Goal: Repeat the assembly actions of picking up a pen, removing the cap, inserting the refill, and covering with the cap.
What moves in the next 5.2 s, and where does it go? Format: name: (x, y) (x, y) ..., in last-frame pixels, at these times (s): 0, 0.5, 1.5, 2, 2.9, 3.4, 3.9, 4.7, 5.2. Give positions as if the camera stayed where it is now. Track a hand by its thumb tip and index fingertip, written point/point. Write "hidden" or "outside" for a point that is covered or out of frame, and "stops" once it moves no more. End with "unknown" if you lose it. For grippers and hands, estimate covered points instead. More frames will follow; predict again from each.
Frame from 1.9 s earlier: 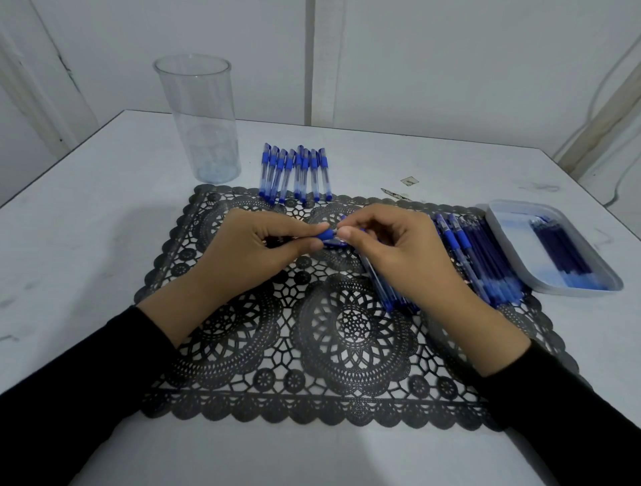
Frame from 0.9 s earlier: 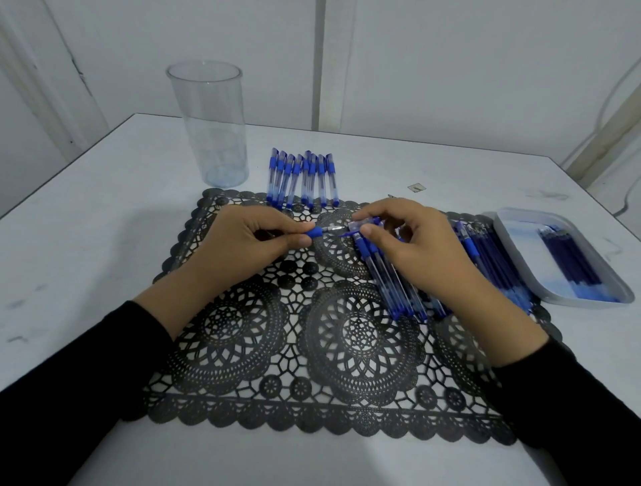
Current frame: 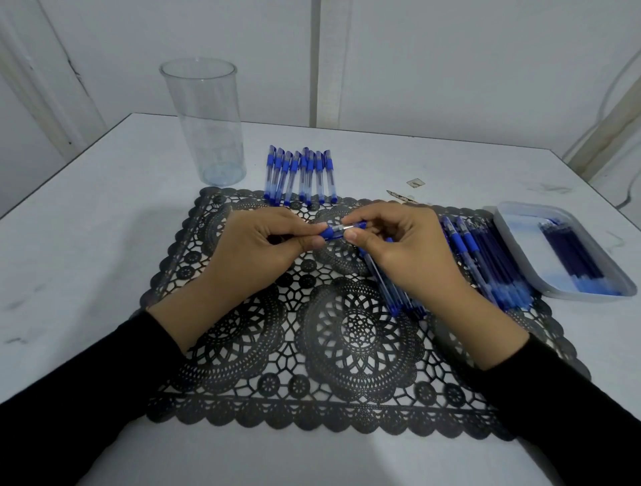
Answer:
blue gel pen: (309, 235) (340, 217) (362, 272) stops
clear pen cap with blue clip: (349, 228) (369, 174) (341, 230) stops
blue gel pen: (330, 176) (330, 176) (330, 176) (330, 176) (343, 159) (312, 157) (299, 225) (286, 235) (278, 224)
clear pen cap with blue clip: (327, 155) (327, 155) (327, 155) (327, 155) (327, 125) (316, 113) (343, 216) (384, 209) (332, 243)
small metal pen tip cone: hidden hidden hidden hidden hidden hidden hidden (323, 224) (316, 208)
left hand: (323, 239)/(324, 211) (307, 206)/(322, 189) (290, 227)/(284, 188) (296, 190)/(294, 164) (308, 164)/(306, 140) (309, 167)/(304, 124) (319, 222)/(335, 199) (292, 232)/(321, 201) (293, 221)/(301, 197)
right hand: (346, 232)/(342, 222) (370, 179)/(371, 160) (341, 223)/(333, 211) (335, 172)/(338, 169) (350, 165)/(347, 157) (331, 202)/(326, 184) (353, 208)/(350, 208) (390, 208)/(387, 201) (342, 252)/(336, 248)

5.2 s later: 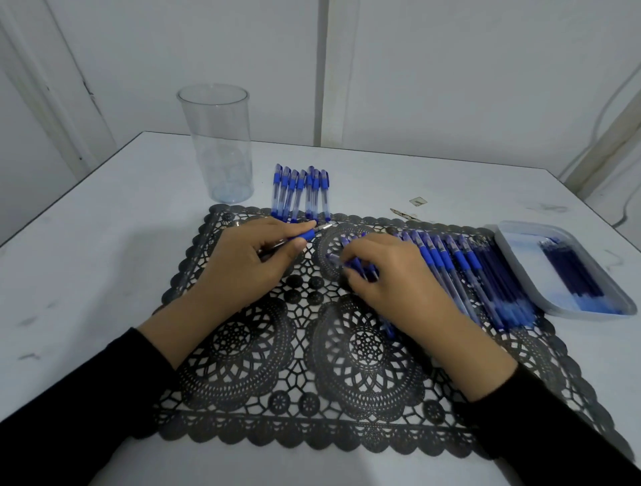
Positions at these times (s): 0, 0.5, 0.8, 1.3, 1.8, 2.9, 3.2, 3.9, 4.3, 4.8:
blue gel pen: (287, 241) (298, 252) (302, 256) (299, 256) (296, 258) (284, 256) (291, 256) (285, 249) (313, 243) (425, 237)
blue ink refill: hidden hidden hidden hidden hidden hidden hidden (364, 227) (451, 219) (508, 259)
small metal pen tip cone: (324, 226) (336, 244) (346, 247) (341, 250) (340, 253) (353, 275) hidden hidden hidden hidden
left hand: (302, 239)/(310, 216) (316, 252)/(318, 229) (321, 254)/(325, 228) (319, 256)/(323, 233) (318, 256)/(320, 234) (304, 255)/(308, 236) (311, 257)/(315, 234) (302, 250)/(307, 227) (329, 245)/(333, 222) (443, 241)/(446, 225)
right hand: (349, 270)/(343, 266) (347, 241)/(343, 235) (341, 253)/(340, 247) (341, 248)/(340, 253) (341, 257)/(338, 252) (355, 278)/(351, 274) (344, 260)/(342, 237) (399, 221)/(400, 216) (479, 186)/(478, 172) (496, 227)/(499, 236)

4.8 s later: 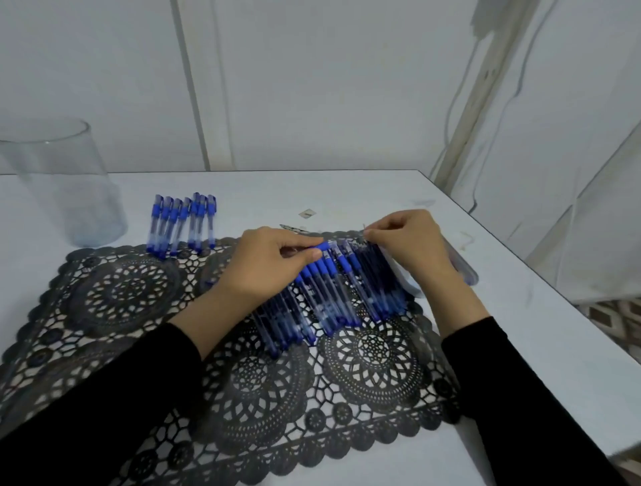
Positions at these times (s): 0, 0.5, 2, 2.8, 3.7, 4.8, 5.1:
blue gel pen: (298, 250) (315, 249) (338, 242) (234, 259) (233, 259) (202, 259) (178, 270)
blue ink refill: hidden hidden (423, 233) (323, 213) (319, 211) (248, 240) (217, 254)
left hand: (318, 250)/(320, 235) (336, 249)/(338, 236) (357, 241)/(361, 230) (254, 254)/(255, 231) (252, 253)/(251, 230) (225, 255)/(225, 234) (202, 268)/(202, 244)
right hand: (364, 229)/(367, 236) (372, 227)/(372, 238) (418, 225)/(410, 213) (339, 206)/(338, 204) (327, 207)/(331, 206) (261, 235)/(263, 232) (229, 263)/(229, 257)

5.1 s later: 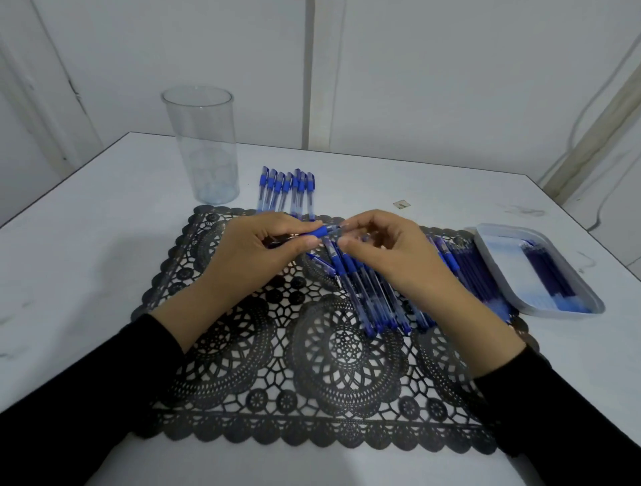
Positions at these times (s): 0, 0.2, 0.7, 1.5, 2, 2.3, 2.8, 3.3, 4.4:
blue gel pen: (293, 236) (280, 247) (280, 250) (279, 250) (282, 252) (290, 256) (292, 259) (293, 258) (277, 247)
small metal pen tip cone: hidden hidden (339, 278) (341, 282) (348, 243) (335, 253) (335, 256) (335, 254) (319, 238)
left hand: (315, 239)/(317, 216) (300, 248)/(306, 227) (299, 254)/(304, 230) (301, 255)/(305, 230) (303, 256)/(308, 233) (308, 261)/(313, 235) (313, 263)/(318, 237) (315, 262)/(320, 235) (296, 250)/(299, 227)
right hand: (340, 239)/(341, 233) (330, 276)/(333, 269) (333, 280)/(335, 266) (343, 284)/(334, 272) (353, 245)/(347, 239) (343, 254)/(336, 245) (342, 255)/(339, 255) (337, 249)/(337, 258) (330, 255)/(329, 239)

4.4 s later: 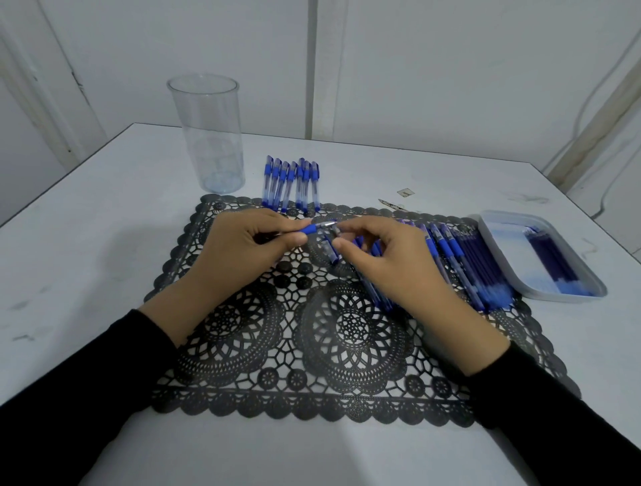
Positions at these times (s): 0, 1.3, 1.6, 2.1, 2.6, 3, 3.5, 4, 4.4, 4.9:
blue gel pen: (283, 233) (290, 234) (297, 228) (330, 228) (345, 271) (345, 274) (348, 282) stops
clear pen cap with blue clip: (330, 252) (340, 228) (343, 217) (353, 181) (325, 225) (326, 233) (331, 235) stops
blue gel pen: (316, 186) (316, 186) (316, 186) (316, 186) (316, 186) (316, 186) (316, 186) (318, 185) (328, 177) (311, 178)
clear pen cap with blue clip: (314, 167) (314, 167) (314, 167) (314, 167) (314, 167) (314, 167) (314, 167) (316, 165) (318, 152) (306, 125)
left hand: (303, 235)/(305, 213) (305, 237)/(304, 217) (314, 230)/(314, 214) (307, 218)/(321, 212) (281, 233)/(269, 201) (280, 234)/(266, 200) (282, 200)/(279, 173) (282, 201)/(278, 176) (284, 184)/(285, 161) (303, 164)/(303, 135)
right hand: (336, 240)/(335, 225) (340, 227)/(335, 220) (341, 220)/(338, 209) (355, 186)/(353, 178) (323, 217)/(316, 211) (321, 228)/(318, 223) (320, 185)/(317, 184) (318, 184)/(316, 183) (333, 178)/(328, 170) (318, 205)/(317, 183)

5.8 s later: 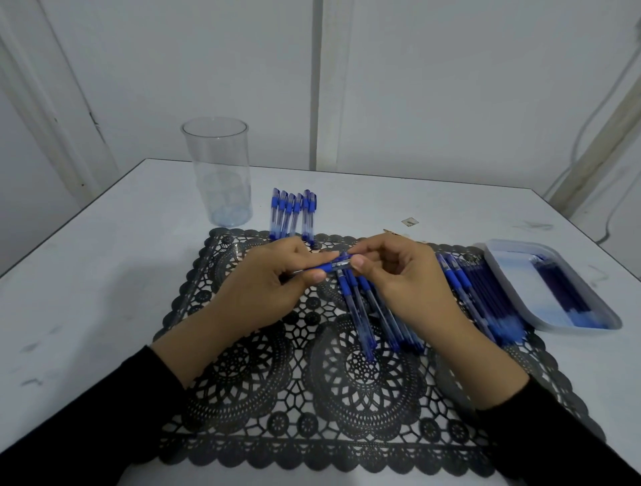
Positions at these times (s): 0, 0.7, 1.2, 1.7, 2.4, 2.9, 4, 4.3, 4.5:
blue gel pen: (309, 269) (284, 271) (278, 261) (288, 268) (292, 272) (290, 275) (281, 274) (290, 275) (285, 274)
clear pen cap with blue clip: (346, 259) (358, 254) (334, 277) (326, 285) stops
small metal pen tip cone: hidden hidden (315, 249) (324, 260) (334, 267) (336, 269) (343, 290) hidden hidden
left hand: (323, 269)/(335, 237) (299, 266)/(323, 245) (302, 259)/(307, 241) (309, 270)/(311, 250) (309, 272)/(316, 252) (311, 275)/(317, 257) (302, 274)/(306, 255) (309, 278)/(313, 258) (306, 274)/(310, 254)
right hand: (353, 259)/(349, 256) (370, 251)/(367, 249) (339, 280)/(339, 277) (339, 253)/(336, 248) (329, 265)/(332, 258) (332, 271)/(331, 263) (348, 288)/(337, 282) (329, 275)/(327, 259) (339, 267)/(336, 263)

